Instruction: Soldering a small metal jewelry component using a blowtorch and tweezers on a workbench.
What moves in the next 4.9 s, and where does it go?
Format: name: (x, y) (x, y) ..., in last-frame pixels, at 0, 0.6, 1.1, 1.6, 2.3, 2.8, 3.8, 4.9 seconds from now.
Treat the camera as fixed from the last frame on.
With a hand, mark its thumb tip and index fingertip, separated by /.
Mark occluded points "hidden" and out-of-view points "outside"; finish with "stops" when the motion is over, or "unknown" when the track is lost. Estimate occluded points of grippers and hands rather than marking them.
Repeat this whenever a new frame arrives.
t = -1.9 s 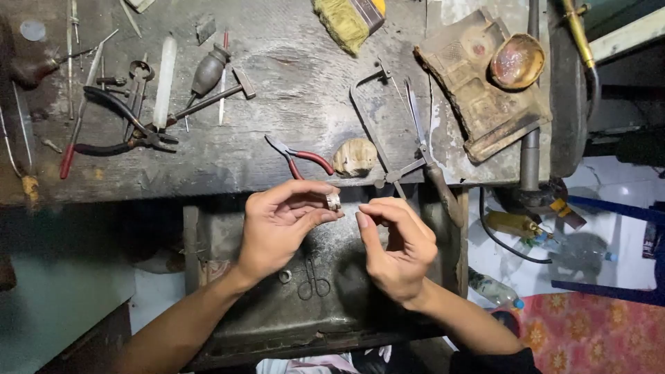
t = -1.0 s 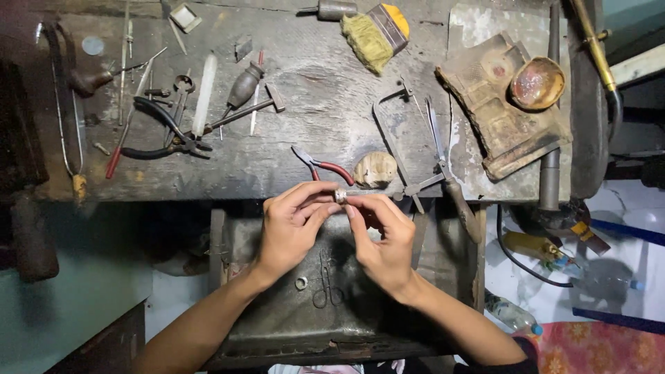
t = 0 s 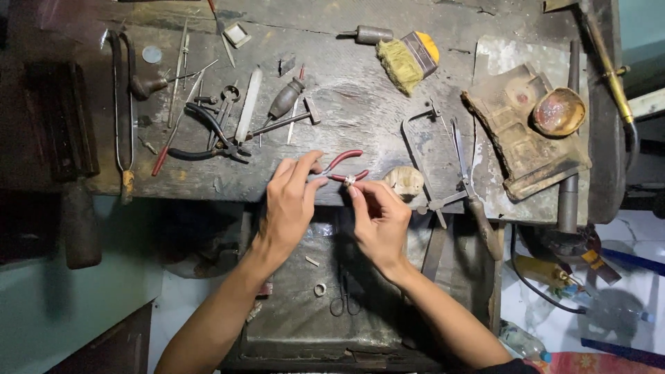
silver ornate ring: (349, 180) (332, 152) (334, 151) (331, 156) stops
red-handled pliers: (335, 170) (341, 156) stops
black-handled end nippers: (213, 141) (213, 141) (213, 141) (213, 141) (213, 141) (213, 141) (208, 140) (196, 111)
left hand: (326, 178)/(323, 156) (330, 159)/(322, 128) (331, 158)/(322, 125) (318, 173)/(320, 174) (283, 158)/(281, 150) (275, 144)/(287, 148) (229, 158)/(235, 138) (200, 124)/(193, 99)
right hand: (353, 186)/(350, 186) (337, 155)/(334, 156) (341, 159)/(338, 155) (347, 184)/(344, 188) (377, 259)/(358, 262) (375, 261)/(353, 264) (374, 259)/(353, 262) (393, 244)/(378, 241)

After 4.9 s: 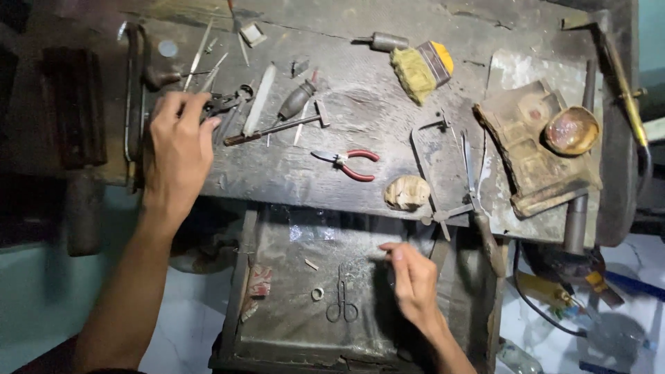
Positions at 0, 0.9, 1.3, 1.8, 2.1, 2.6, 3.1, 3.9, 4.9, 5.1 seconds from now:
small dark scissors: (341, 299) (344, 299) (351, 300) (355, 243) (357, 234) (361, 233) (389, 231) (393, 229) (389, 236) (389, 235)
left hand: (215, 120)/(209, 95) (254, 154)/(254, 146) (313, 218)/(305, 184) (308, 205)/(311, 200) (302, 187)/(305, 190) (336, 187)/(343, 175) (358, 196)/(361, 186) (368, 210)/(370, 202) (367, 218)/(371, 201) (367, 219)/(369, 197)
right hand: (398, 253)/(382, 248) (346, 308)/(352, 306) (357, 317)/(362, 295) (352, 260)/(343, 245) (350, 255)/(345, 245) (349, 257)/(348, 247) (370, 240)/(377, 228) (372, 238)/(389, 228) (369, 251)/(392, 253) (372, 248)/(393, 252)

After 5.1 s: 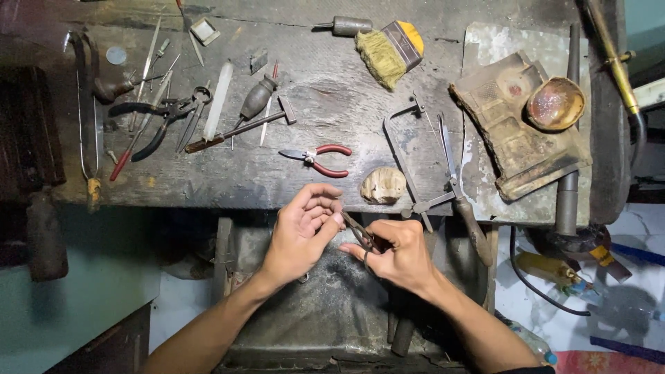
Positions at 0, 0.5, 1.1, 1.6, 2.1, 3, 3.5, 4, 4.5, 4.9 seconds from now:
small dark scissors: (359, 234) (360, 235) (360, 235) (357, 236) (357, 236) (347, 234) (352, 231) (349, 235) (348, 232) (343, 247)
left hand: (338, 218)/(338, 194) (338, 220)/(336, 195) (339, 220)/(335, 195) (337, 221)/(350, 209) (334, 218)/(348, 214) (324, 211)/(325, 186) (332, 216)/(333, 195) (328, 217)/(342, 212) (323, 214)/(337, 211) (292, 198)/(297, 184)
right hand: (347, 247)/(370, 250) (346, 246)/(370, 248) (346, 247)/(368, 250) (347, 249)/(372, 254) (345, 250)/(372, 255) (329, 251)/(356, 249) (335, 246)/(363, 249) (337, 250)/(364, 254) (334, 248)/(361, 252) (338, 261)/(358, 257)

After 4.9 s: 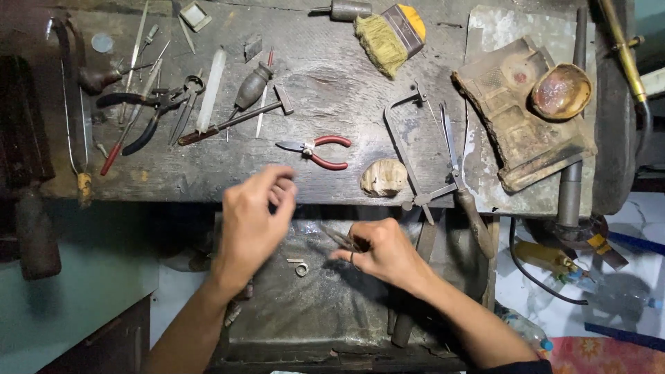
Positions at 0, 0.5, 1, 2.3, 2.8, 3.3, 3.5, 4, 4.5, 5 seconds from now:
small dark scissors: (343, 240) (334, 258) (336, 260) (333, 265) (331, 261) (332, 262) (330, 264) (342, 267) stops
small square flux dish: hidden hidden hidden hidden hidden hidden outside (278, 191) (290, 188) (291, 189)
steel tweezers: (448, 135) (448, 135) (448, 135) (448, 135) (448, 135) (448, 135) (448, 135) (448, 135) (449, 125) (441, 152)
left hand: (291, 191)/(296, 177) (268, 168)/(268, 151) (193, 43)/(170, 5) unknown
right hand: (339, 254)/(359, 250) (364, 267)/(354, 250) (364, 256)/(358, 260) (365, 257)/(357, 255) (337, 260)/(353, 250) (338, 263)/(355, 253) (337, 269)/(354, 262) (440, 160)/(458, 174) (456, 148)/(457, 144) (454, 143)/(452, 134)

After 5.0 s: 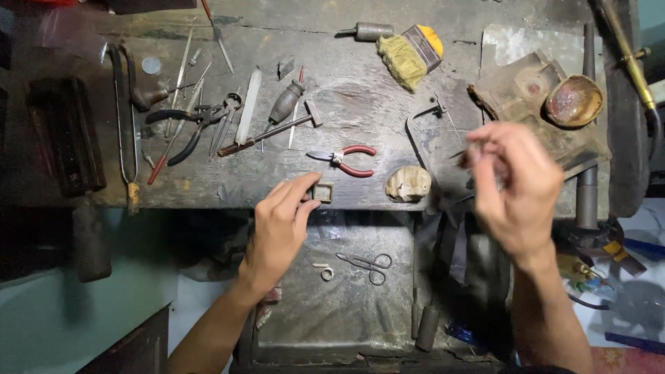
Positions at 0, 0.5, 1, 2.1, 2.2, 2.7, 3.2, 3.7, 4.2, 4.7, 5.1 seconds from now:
steel tweezers: (465, 154) (351, 194) (332, 186) (344, 201) stops
left hand: (317, 202)/(319, 174) (316, 200)/(322, 176) (312, 195)/(326, 172) (330, 200)/(320, 181) (331, 199)/(320, 180) (325, 197)/(316, 180) stops
right hand: (476, 146)/(473, 138) (353, 196)/(344, 186) (333, 189)/(321, 183) (343, 205)/(345, 200) (344, 204)/(345, 200) (343, 202)/(344, 200) (339, 199)/(340, 197) stops

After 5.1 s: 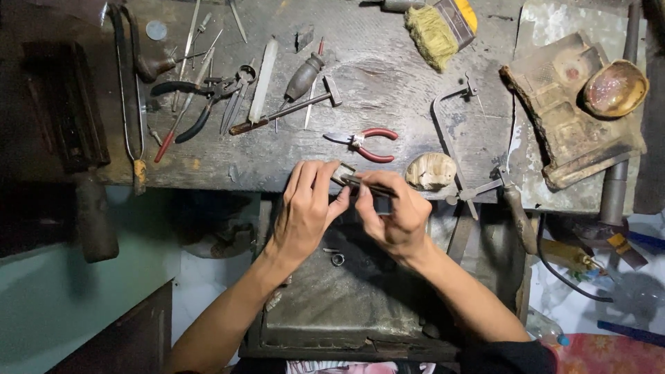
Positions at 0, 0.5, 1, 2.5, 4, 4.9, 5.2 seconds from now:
silver ornate ring: (357, 140) (357, 140) (357, 140) (357, 140) (357, 140) (332, 143) (317, 174)
steel tweezers: (367, 185) (366, 184) (364, 179) (482, 134) (415, 202) (416, 203) (411, 201)
left hand: (342, 184)/(335, 166) (342, 182)/(335, 164) (340, 183)/(336, 164) (339, 186)/(325, 165) (340, 154)/(343, 124) (343, 158)/(335, 110) (325, 185)/(307, 141)
right hand: (363, 184)/(363, 181) (361, 182)/(360, 181) (358, 175)/(356, 173) (486, 140)/(497, 138) (416, 205)/(416, 202) (418, 208)/(421, 197) (413, 204)/(412, 200)

